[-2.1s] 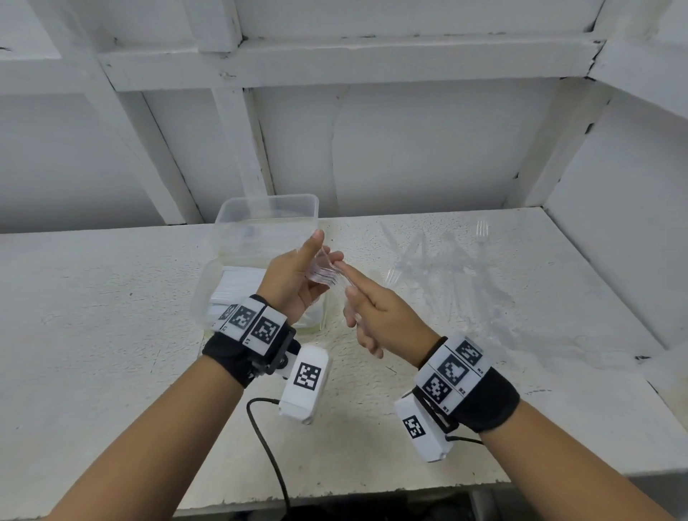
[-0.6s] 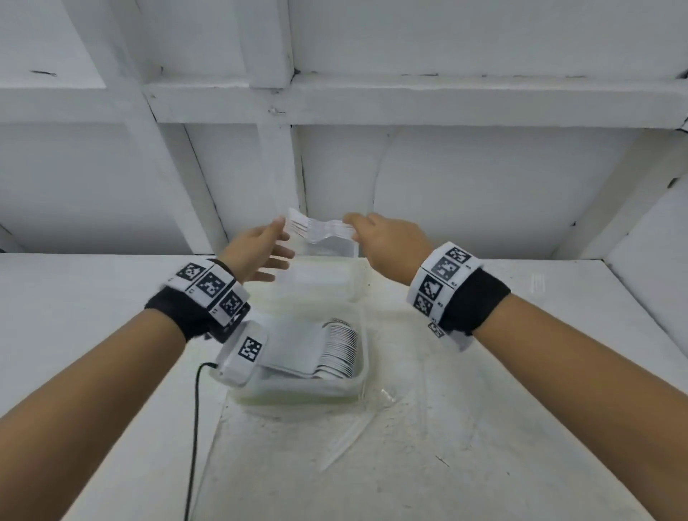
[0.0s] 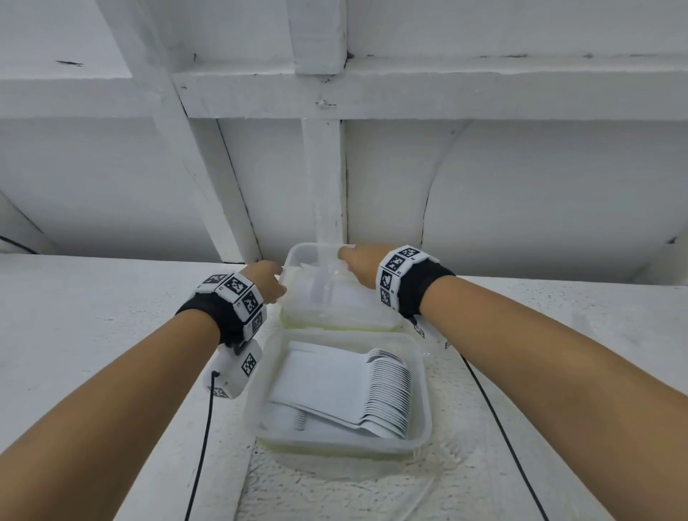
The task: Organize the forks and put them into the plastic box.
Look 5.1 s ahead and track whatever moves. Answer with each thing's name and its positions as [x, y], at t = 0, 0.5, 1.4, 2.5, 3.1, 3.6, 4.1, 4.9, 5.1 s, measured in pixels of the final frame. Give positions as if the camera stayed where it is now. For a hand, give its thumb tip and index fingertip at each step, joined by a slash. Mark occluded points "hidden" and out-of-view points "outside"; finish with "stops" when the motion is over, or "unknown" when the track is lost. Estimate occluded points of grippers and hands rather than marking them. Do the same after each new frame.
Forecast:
bunch of clear plastic forks: [326, 277] [323, 282] hidden [349, 293] stops
bunch of clear plastic forks: hidden hidden hidden hidden hidden [465, 382] [480, 381] [479, 391] [455, 375]
left hand: [282, 285]/[285, 280] [282, 289]/[284, 275] [433, 304]/[432, 304] [435, 480]/[439, 449] [406, 484]/[408, 454] [472, 399]/[473, 426] [477, 404]/[465, 386] [472, 398]/[479, 420] [463, 400]/[473, 411]
right hand: [357, 267]/[347, 262] [354, 268]/[356, 282] [467, 301]/[444, 299] [528, 426]/[510, 424] [477, 444]/[519, 456] [585, 441]/[589, 452] [585, 440]/[567, 443] [556, 455]/[604, 498] [563, 471]/[597, 500]

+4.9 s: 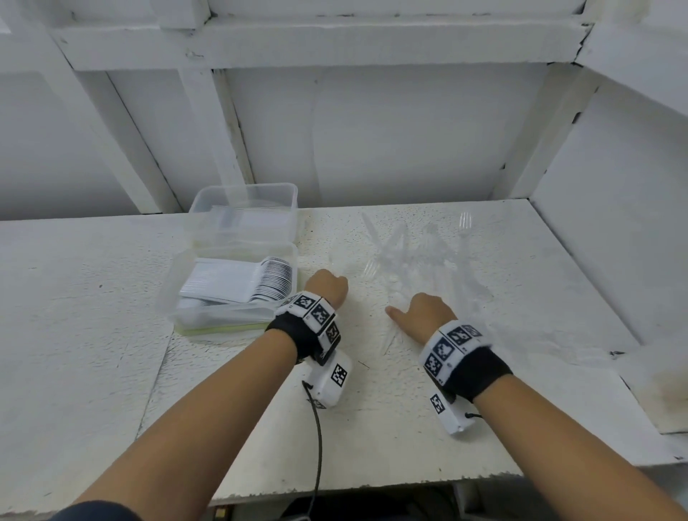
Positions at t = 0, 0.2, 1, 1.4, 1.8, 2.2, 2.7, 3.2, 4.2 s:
bunch of clear plastic forks: [339, 273] [320, 263] [364, 270] [344, 288] [331, 285] [337, 280] [322, 269] [340, 281] [325, 280]
left hand: [337, 280]/[337, 290] [329, 280]/[333, 286] [380, 295]/[372, 297] [348, 289]/[342, 294] [335, 292]/[342, 289] [348, 283]/[355, 279] [326, 266]/[332, 279] [339, 284]/[354, 299] [331, 269]/[349, 279]
right hand: [389, 306]/[412, 322] [393, 315]/[407, 323] [433, 284]/[421, 289] [404, 297]/[413, 303] [418, 304]/[420, 315] [388, 282]/[380, 289] [359, 279]/[353, 288] [358, 258]/[364, 250] [353, 269]/[346, 263]

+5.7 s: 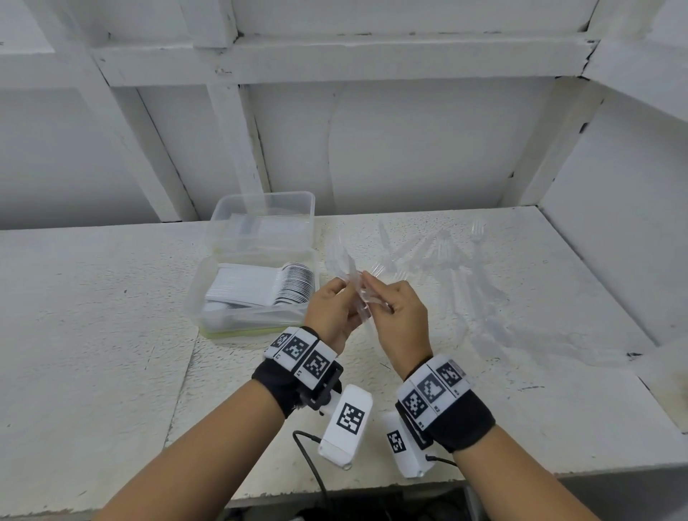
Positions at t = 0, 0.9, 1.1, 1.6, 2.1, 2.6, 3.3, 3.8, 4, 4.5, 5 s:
bunch of clear plastic forks: [357, 288] [355, 301] [355, 299] [359, 300] [361, 300] [365, 301] [363, 302] [360, 309] [354, 320] [353, 308] [329, 299]
left hand: [363, 280]/[369, 284] [360, 285]/[369, 287] [361, 279]/[366, 283] [365, 280]/[373, 284] [367, 279]/[372, 282] [371, 286]/[377, 292] [368, 289]/[371, 297] [366, 291]/[374, 297] [373, 311]/[375, 322] [351, 321]/[323, 333] [324, 316]/[292, 305]
right hand: [367, 293]/[366, 265] [366, 291]/[364, 275] [382, 275]/[390, 276] [373, 274]/[366, 273] [384, 279]/[377, 275] [378, 281]/[364, 266] [375, 278]/[371, 272] [381, 290]/[363, 274] [383, 306]/[358, 270] [369, 304]/[353, 284] [347, 295]/[334, 279]

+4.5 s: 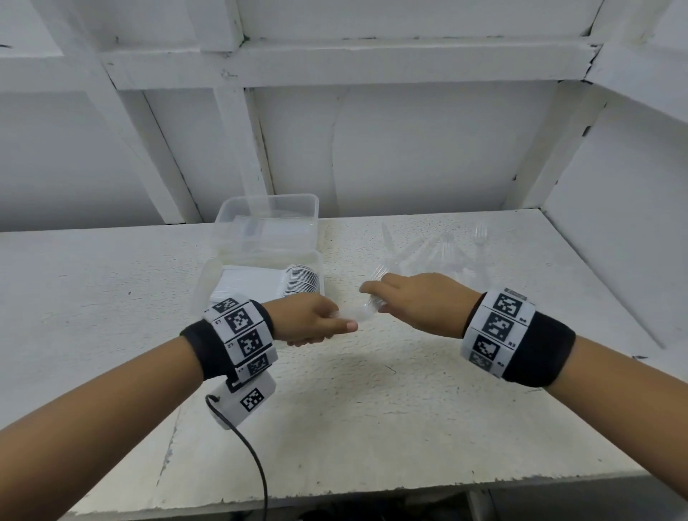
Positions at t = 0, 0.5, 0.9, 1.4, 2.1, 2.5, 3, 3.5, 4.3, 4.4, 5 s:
bunch of clear plastic forks: [358, 310] [333, 300] [296, 226] [260, 232] stops
bunch of clear plastic forks: hidden hidden hidden hidden hidden hidden hidden hidden hidden [400, 295] [382, 273]
left hand: [357, 323]/[329, 335] [330, 318]/[298, 307] [275, 210]/[276, 210] [213, 230]/[215, 240] [212, 233]/[213, 238] [212, 231]/[215, 237] [225, 198]/[228, 203] [424, 248]/[423, 252] [400, 310]/[390, 309] [398, 305]/[385, 311] [387, 261]/[400, 282]
right hand: [375, 307]/[358, 286] [353, 297]/[339, 282] [319, 224]/[311, 217] [278, 219]/[275, 218] [279, 235]/[275, 230] [277, 224]/[286, 232] [300, 198]/[310, 211] [460, 267]/[451, 273] [449, 278]/[442, 284] [438, 273]/[430, 279] [433, 274]/[429, 272]

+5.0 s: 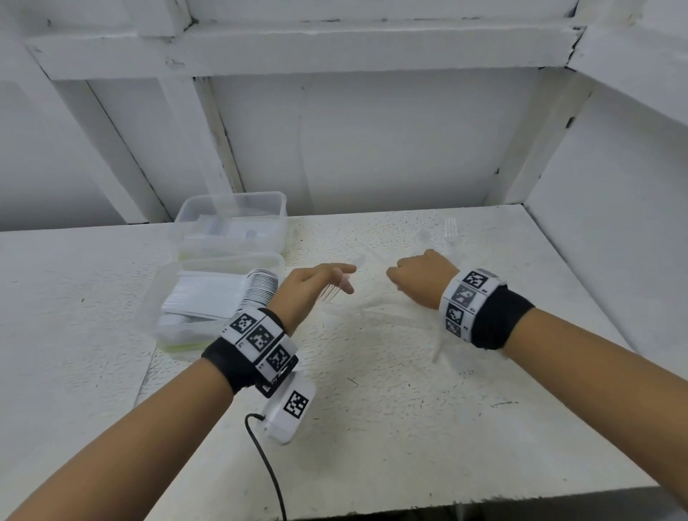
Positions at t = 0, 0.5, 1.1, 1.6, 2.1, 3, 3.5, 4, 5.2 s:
bunch of clear plastic forks: [338, 284] [353, 293] [367, 302] [352, 286] [355, 276] [359, 259] [339, 277] [324, 282] [325, 304]
left hand: [344, 270]/[357, 293] [356, 298]/[350, 283] [376, 314]/[346, 290] [346, 295]/[347, 306] [372, 258]/[376, 252] [357, 265]/[356, 281] [350, 268]/[350, 280] [333, 271]/[337, 297] [325, 282]/[344, 300]
right hand: [400, 279]/[398, 277] [449, 270]/[457, 284] [446, 266]/[453, 278] [427, 277]/[431, 284] [454, 290]/[456, 286] [428, 267]/[436, 276] [387, 249]/[384, 259] [337, 252]/[353, 272] [333, 255]/[325, 259]

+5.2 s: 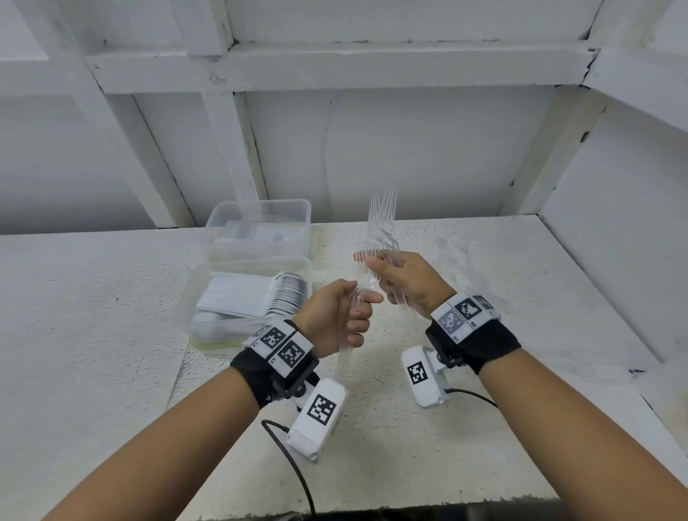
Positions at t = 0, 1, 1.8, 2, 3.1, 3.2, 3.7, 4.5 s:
bunch of clear plastic forks: [357, 303] [359, 292] [350, 289] [348, 289] [346, 294] [342, 298] [343, 296] [262, 232]
left hand: [356, 282]/[376, 299] [362, 279]/[366, 291] [349, 273]/[351, 282] [350, 279]/[357, 282] [353, 274]/[357, 285] [354, 275]/[360, 284] [349, 305]/[346, 319] [256, 239]/[247, 256]
right hand: [364, 257]/[355, 260] [364, 268]/[362, 279] [364, 282]/[361, 278] [360, 284]/[356, 278] [357, 276]/[357, 279] [356, 280]/[354, 281] [348, 295]/[333, 275] [279, 232]/[271, 230]

